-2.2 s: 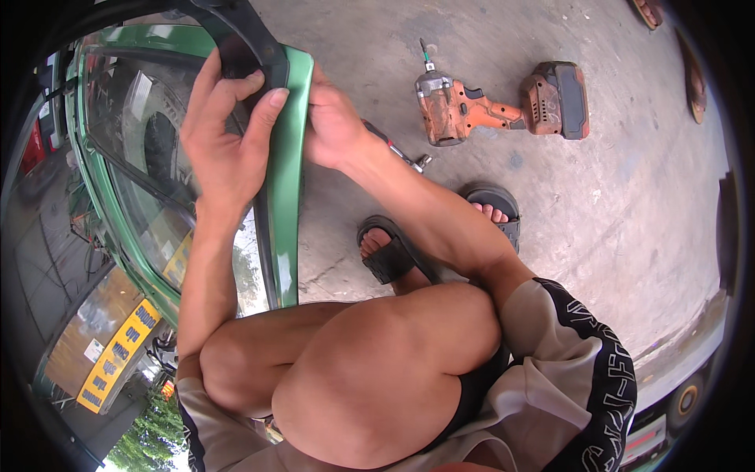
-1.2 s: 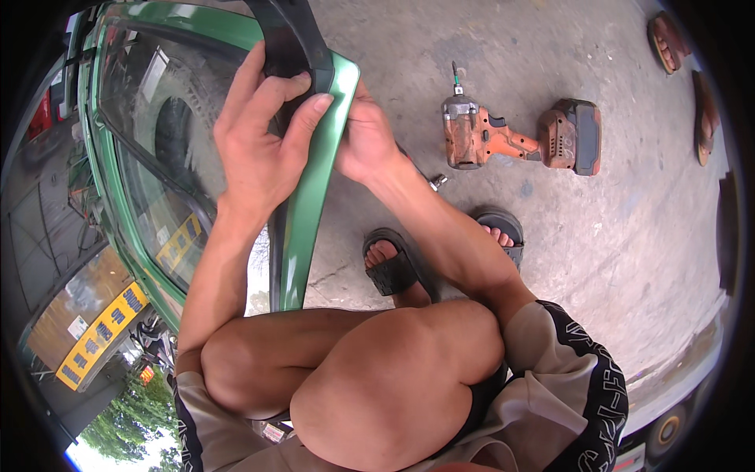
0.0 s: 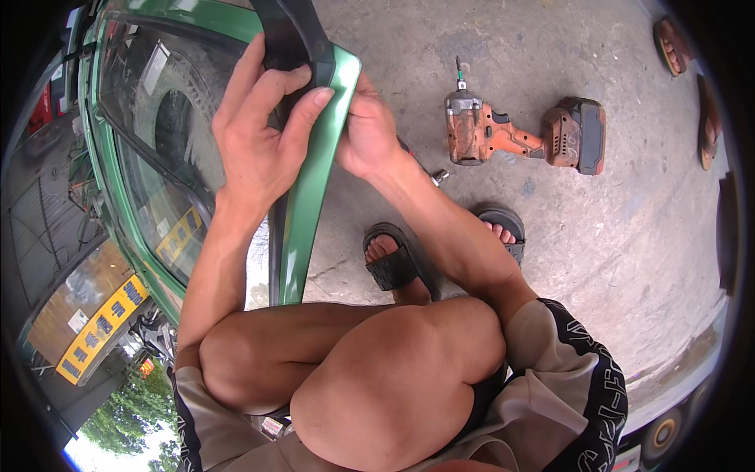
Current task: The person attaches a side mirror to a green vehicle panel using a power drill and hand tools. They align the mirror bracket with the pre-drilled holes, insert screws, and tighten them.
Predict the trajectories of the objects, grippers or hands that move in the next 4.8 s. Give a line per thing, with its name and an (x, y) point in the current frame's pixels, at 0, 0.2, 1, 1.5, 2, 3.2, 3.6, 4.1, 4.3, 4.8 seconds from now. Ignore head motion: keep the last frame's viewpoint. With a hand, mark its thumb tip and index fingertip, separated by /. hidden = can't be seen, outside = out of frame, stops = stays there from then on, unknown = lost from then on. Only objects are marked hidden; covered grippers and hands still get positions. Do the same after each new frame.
ratchet wrench with red and black handle: (425, 170) (425, 170) (425, 170) (425, 170) hidden (438, 174) (426, 189) (438, 149) (434, 112) (364, 60)
left hand: (324, 93)/(303, 75) (327, 92)/(306, 71) (325, 91)/(305, 72) (327, 94)/(306, 75) (322, 89)/(303, 69) (432, 182)/(436, 172) (426, 169)/(429, 166) (422, 119)/(420, 114) (415, 114)/(400, 89) (235, 76)/(231, 73)
right hand: (324, 83)/(320, 53) (328, 82)/(324, 53) (328, 86)/(324, 56) (328, 90)/(321, 58) (334, 75)/(325, 60) (496, 155)/(493, 154) (484, 118)/(478, 116) (412, 103)/(410, 93) (394, 88)/(396, 69) (334, 51)/(312, 52)

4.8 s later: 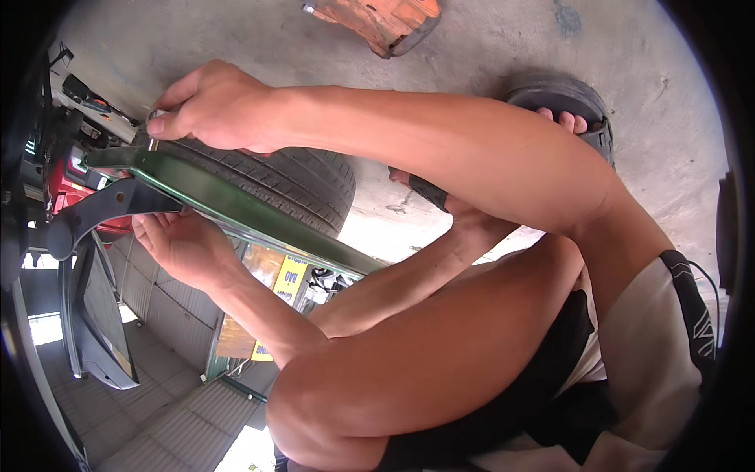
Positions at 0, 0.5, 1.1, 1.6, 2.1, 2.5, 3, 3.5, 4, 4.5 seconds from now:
ratchet wrench with red and black handle: (156, 124) (143, 147) (257, 142) (240, 196) (246, 161) (158, 163) (159, 161) (156, 165) (197, 176) (242, 132)
left hand: (139, 219)/(140, 209) (132, 224)/(134, 217) (165, 193)/(128, 182) (137, 153)/(136, 123) (127, 239)/(117, 176) (147, 238)/(127, 195) (152, 229)/(114, 199) (135, 243)/(108, 188) (132, 225)/(99, 200) (236, 108)/(239, 67)
right hand: (150, 131)/(160, 124) (140, 149)/(143, 150) (185, 116)/(203, 122) (249, 186)/(278, 139) (200, 143)/(216, 142) (168, 164)/(186, 162) (164, 181)/(176, 156) (160, 181)/(169, 160) (169, 150)/(190, 143) (192, 106)/(206, 97)

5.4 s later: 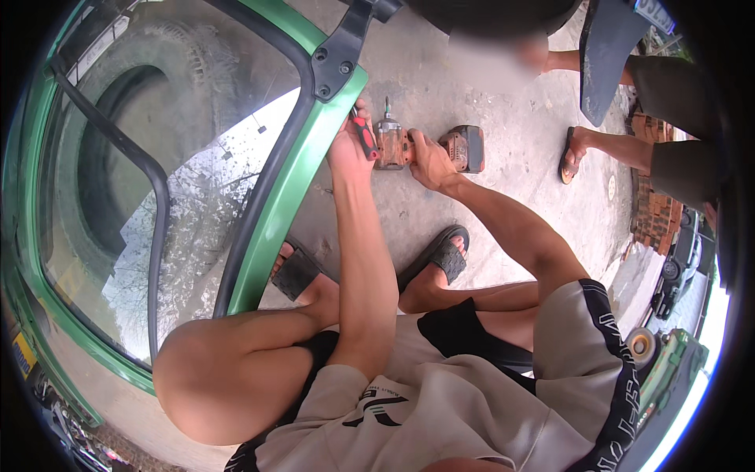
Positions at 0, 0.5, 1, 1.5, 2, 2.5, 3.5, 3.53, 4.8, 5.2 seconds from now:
orange cordless impact driver: (422, 147) (469, 122) (437, 79) (407, 49) (401, 36) (411, 35) (420, 51) (430, 47) (470, 172) (471, 140)
small dark screw: (330, 191) (330, 191) (330, 191) (330, 191) hidden hidden hidden hidden hidden (388, 138)
left hand: (340, 104)/(346, 89) (330, 102)/(339, 91) (335, 103)/(342, 91) (330, 103)/(338, 94) (331, 107)/(339, 98) (332, 106)/(339, 97) (387, 170)/(383, 154) (405, 194)/(405, 175) (327, 207)/(325, 194) (392, 165)/(391, 148)
right hand: (416, 164)/(414, 135) (456, 129)/(451, 125) (424, 98)/(425, 83) (408, 68)/(412, 59) (420, 63)/(425, 57) (425, 46)/(430, 51) (413, 70)/(422, 59) (424, 73)/(430, 60) (481, 185)/(452, 188) (486, 174)/(458, 131)

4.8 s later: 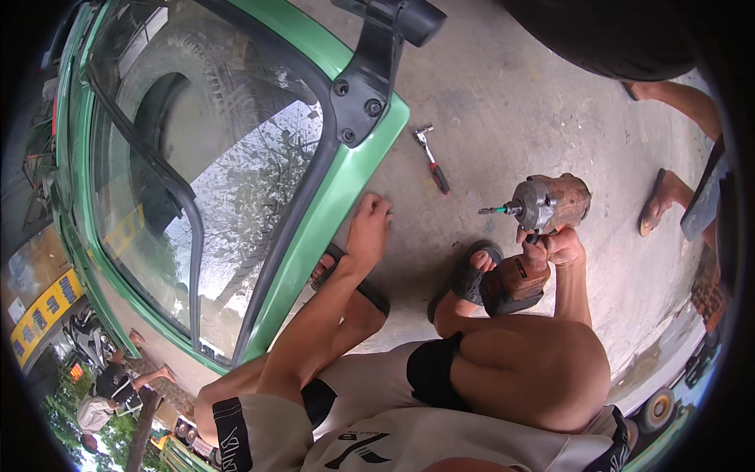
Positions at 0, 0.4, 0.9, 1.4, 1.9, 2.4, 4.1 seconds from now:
orange cordless impact driver: (540, 234) (552, 215) (538, 213) (534, 232) (508, 243) (518, 183) (402, 121)
small dark screw: hidden (449, 212) (412, 194) (425, 226) (381, 230) hidden hidden
left hand: (387, 217)/(386, 204) (446, 223)/(448, 201) (424, 203)/(422, 176) (427, 239)/(430, 218) (378, 248)/(367, 230) (360, 138)/(365, 120) (365, 109)/(404, 71)
right hand: (550, 247)/(520, 235) (555, 247)/(541, 175) (536, 243)/(519, 185) (513, 265)/(515, 208) (491, 277)/(489, 212) (455, 248)/(486, 173) (422, 176)/(484, 160)

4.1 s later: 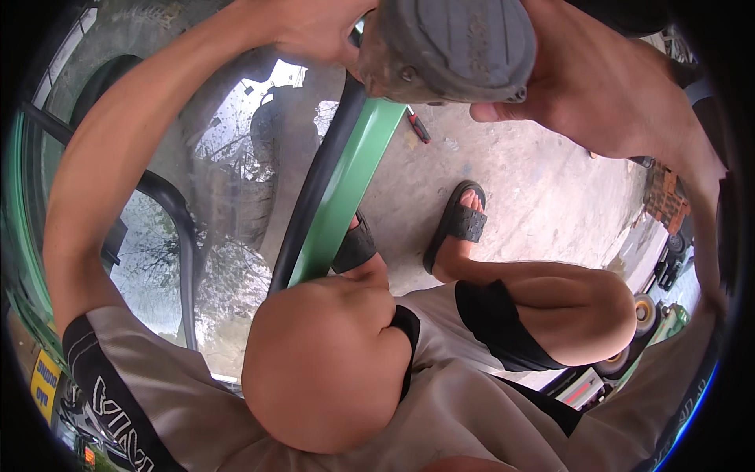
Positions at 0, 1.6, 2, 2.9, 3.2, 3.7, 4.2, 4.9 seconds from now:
orange cordless impact driver: (454, 53) (503, 71) (466, 56) (487, 72) (516, 74) (464, 59) (506, 97) (494, 72)
left hand: (362, 57)/(398, 20) (350, 76)/(368, 37) (353, 78)/(360, 35) (343, 79)/(365, 47) (368, 78)/(385, 43) (370, 66)/(399, 18) (465, 47)/(452, 18) (446, 37)/(398, 23)
right hand: (492, 100)/(530, 87) (521, 119)/(507, 67) (481, 127)/(470, 50) (501, 134)/(479, 71) (514, 144)/(493, 71) (508, 116)/(507, 49) (530, 151)/(514, 100) (506, 134)/(481, 92)

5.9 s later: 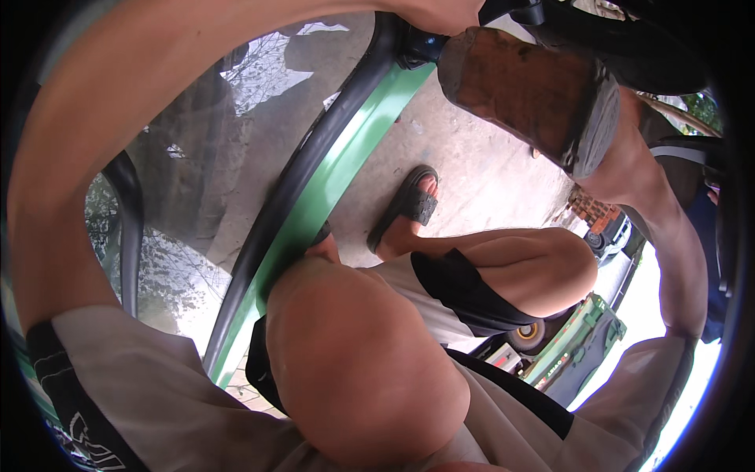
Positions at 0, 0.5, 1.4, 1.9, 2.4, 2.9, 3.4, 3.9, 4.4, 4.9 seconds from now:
orange cordless impact driver: (531, 100) (543, 88) (521, 80) (533, 71) (625, 119) (597, 122) (569, 108) (543, 55) (532, 53) (542, 64)
left hand: (482, 42)/(438, 6) (500, 50)/(451, 10) (468, 31)/(467, 12) (457, 14)/outside (491, 36)/(500, 18) (461, 31)/(460, 21) (443, 19)/(447, 11) outside outside (488, 16)/outside
right hand: (533, 135)/(526, 102) (551, 128)/(541, 92) (531, 130)/(522, 87) (518, 107)/(511, 58) (612, 143)/(600, 115) (588, 125)/(571, 117) (565, 108)/(552, 96) (585, 94)/(561, 63) (546, 91)/(538, 45) (550, 99)/(557, 45)

